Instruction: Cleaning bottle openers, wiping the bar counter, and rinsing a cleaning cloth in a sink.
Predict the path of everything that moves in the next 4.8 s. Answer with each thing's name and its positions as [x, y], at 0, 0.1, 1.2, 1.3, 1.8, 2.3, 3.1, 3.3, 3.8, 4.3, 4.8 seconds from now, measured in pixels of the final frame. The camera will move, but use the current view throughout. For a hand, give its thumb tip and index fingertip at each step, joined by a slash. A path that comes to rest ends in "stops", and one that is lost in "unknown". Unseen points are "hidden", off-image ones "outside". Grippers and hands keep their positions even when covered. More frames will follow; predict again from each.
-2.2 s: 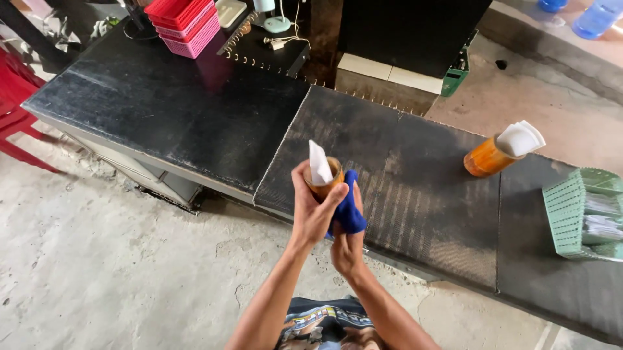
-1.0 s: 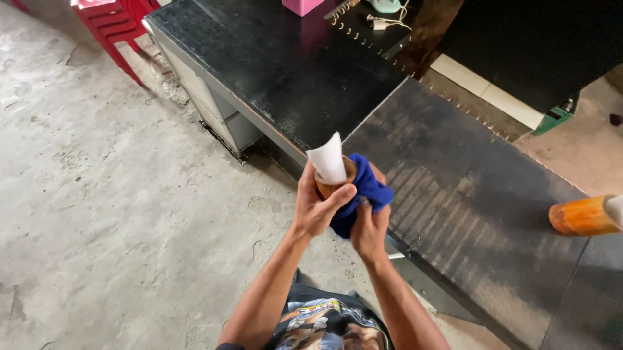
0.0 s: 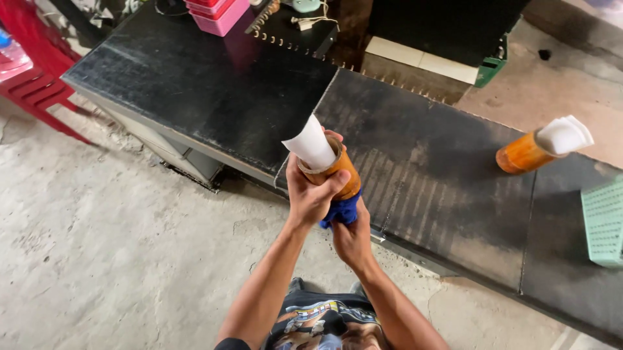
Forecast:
bamboo napkin holder: [331, 169] [334, 169] [334, 176] [330, 182] [294, 175] [226, 196] [176, 159] [170, 139] [170, 102] [121, 46] [139, 26]
blue cleaning cloth: [342, 211] [340, 216] [354, 187] [353, 183] [304, 194] [242, 195] [173, 145] [188, 111] [177, 71] [152, 85] [134, 79]
left hand: [348, 173]/[324, 132] [350, 175]/[332, 133] [325, 184]/[319, 154] [313, 189]/[317, 161] [275, 188]/[263, 162] [209, 213]/[192, 175] [139, 160]/[121, 124] [131, 131]/[115, 92] [126, 81]/[117, 60] [74, 23]/[63, 12] [126, 9]/outside
right hand: [338, 211]/[336, 191] [340, 218]/[337, 205] [350, 194]/[344, 167] [364, 179]/[353, 162] [286, 199]/[298, 166] [230, 191]/[224, 178] [151, 163]/[164, 124] [182, 116]/[182, 104] [171, 72]/[172, 62] [154, 80]/[154, 65] [137, 82]/[128, 74]

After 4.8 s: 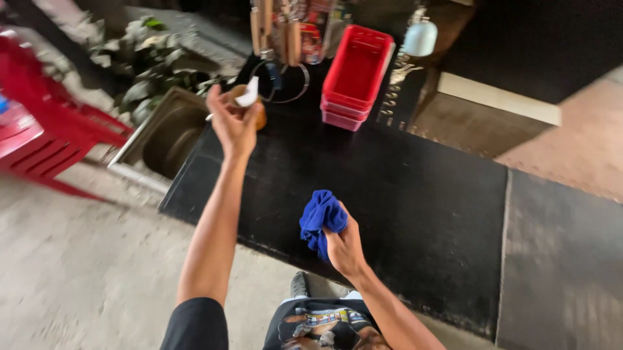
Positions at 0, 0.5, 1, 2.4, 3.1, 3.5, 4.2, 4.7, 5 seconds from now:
bamboo napkin holder: [245, 107] [261, 89] stops
blue cleaning cloth: [322, 220] [380, 223] [485, 265] outside outside outside outside outside outside
left hand: [258, 104]/[219, 84] [322, 165]/[307, 147] [483, 247]/[482, 240] outside outside outside outside outside outside
right hand: [322, 221]/[316, 215] [392, 232]/[388, 201] [508, 267]/[501, 251] outside outside outside outside outside outside

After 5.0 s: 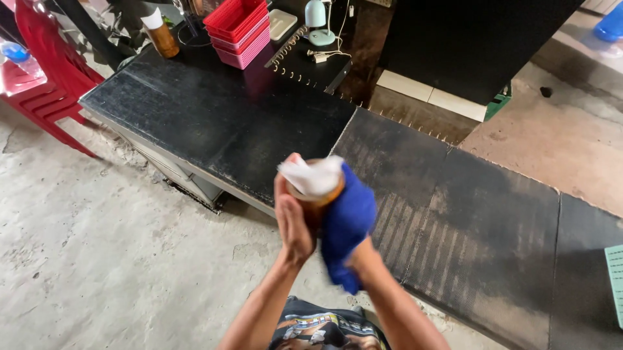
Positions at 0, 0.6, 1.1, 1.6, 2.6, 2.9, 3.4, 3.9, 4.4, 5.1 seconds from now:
wider bamboo napkin holder: [315, 190] [330, 195] [332, 196] [336, 205] [296, 208] [286, 218] [291, 202] [294, 207] [241, 226] [187, 240]
blue cleaning cloth: [349, 222] [363, 219] [371, 208] [369, 218] [328, 236] [331, 219] [315, 231] [324, 238] [294, 232] [215, 261]
left hand: [284, 200]/[294, 158] [350, 222]/[310, 161] [356, 242]/[307, 166] [339, 234]/[329, 175] [320, 230]/[283, 184] [257, 231]/[278, 179] [278, 215]/[279, 169] [306, 230]/[293, 174] [258, 251]/[226, 193] [181, 252]/[173, 222]
right hand: [322, 186]/[327, 171] [326, 200]/[344, 167] [339, 207]/[347, 160] [354, 217]/[361, 185] [295, 235]/[311, 195] [324, 220]/[323, 198] [287, 233]/[308, 181] [308, 230]/[316, 193] [287, 217]/[276, 200] [184, 266]/[188, 220]

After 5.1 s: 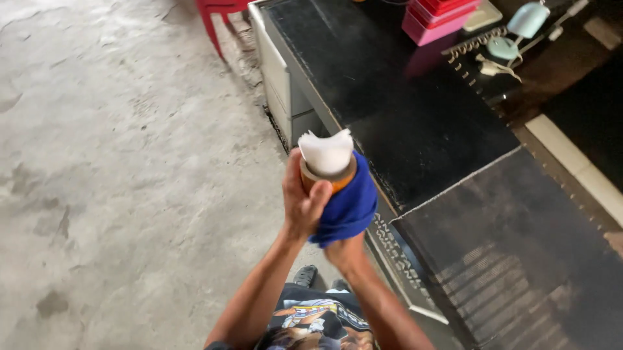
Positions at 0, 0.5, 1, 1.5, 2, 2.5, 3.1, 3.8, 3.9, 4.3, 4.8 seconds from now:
wider bamboo napkin holder: [328, 174] [331, 196] [353, 224] [309, 226] [273, 202] [265, 202] [240, 195] [215, 206] [206, 193] [196, 146] [207, 78]
blue cleaning cloth: [349, 207] [356, 215] [358, 229] [343, 216] [315, 216] [310, 219] [294, 207] [299, 214] [296, 218] [275, 214] [292, 170]
left hand: [327, 182]/[319, 151] [346, 202]/[316, 161] [331, 220]/[313, 167] [339, 239]/[295, 176] [299, 205]/[258, 160] [248, 206]/[237, 159] [285, 214]/[236, 153] [246, 236]/[254, 163] [237, 233]/[251, 162] [214, 183]/[211, 128] [211, 112]/[227, 79]
right hand: [323, 195]/[345, 159] [332, 210]/[337, 166] [344, 201]/[344, 171] [314, 229]/[295, 168] [274, 223]/[292, 158] [255, 218]/[266, 179] [269, 228]/[288, 161] [272, 198]/[271, 169] [270, 198]/[271, 169] [238, 195]/[264, 163] [277, 163]/[283, 149]

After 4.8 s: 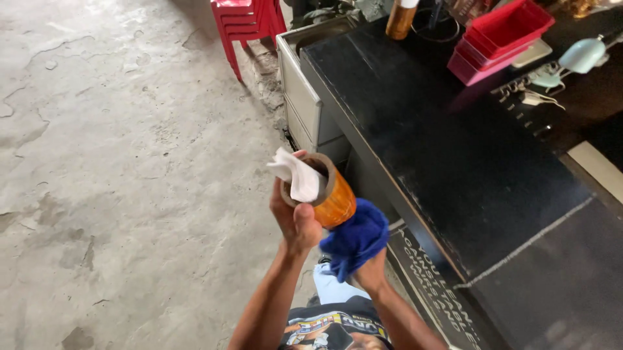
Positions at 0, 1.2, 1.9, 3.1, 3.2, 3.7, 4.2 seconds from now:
wider bamboo napkin holder: [319, 192] [392, 39] [378, 13] [400, 38] stops
blue cleaning cloth: [356, 237] [409, 45] [393, 69] [484, 278] [518, 325] outside outside
left hand: [302, 208]/[301, 155] [390, 24]/[395, 15] [389, 8]/outside [495, 206]/[502, 209] [534, 234]/[548, 225] outside outside
right hand: [341, 231]/[344, 213] [393, 31]/[405, 11] [387, 58]/[392, 50] [486, 297]/[497, 289] [512, 349]/[522, 332] outside outside

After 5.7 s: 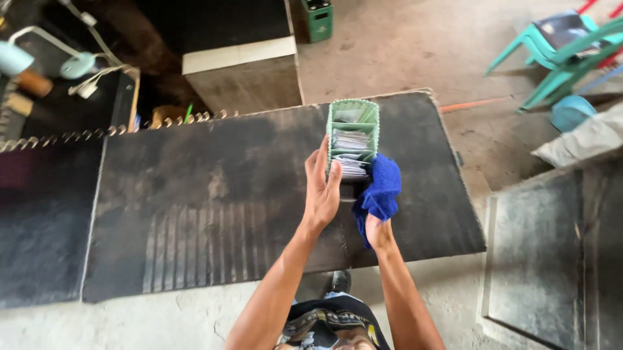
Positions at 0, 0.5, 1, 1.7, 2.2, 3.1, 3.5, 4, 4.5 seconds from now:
blue cleaning cloth: [380, 192] [293, 181] [164, 221] [111, 269] [33, 265] outside outside outside outside
green plastic organizer basket: [351, 140] [250, 214] [116, 311] [28, 324] outside outside outside outside outside
left hand: [336, 164]/[326, 139] [224, 243]/[214, 208] outside/[48, 325] outside outside outside outside outside outside
right hand: [382, 183]/[366, 168] [295, 203]/[288, 200] [191, 238]/[169, 233] [117, 281]/[104, 260] [42, 276]/[38, 278] outside outside outside outside

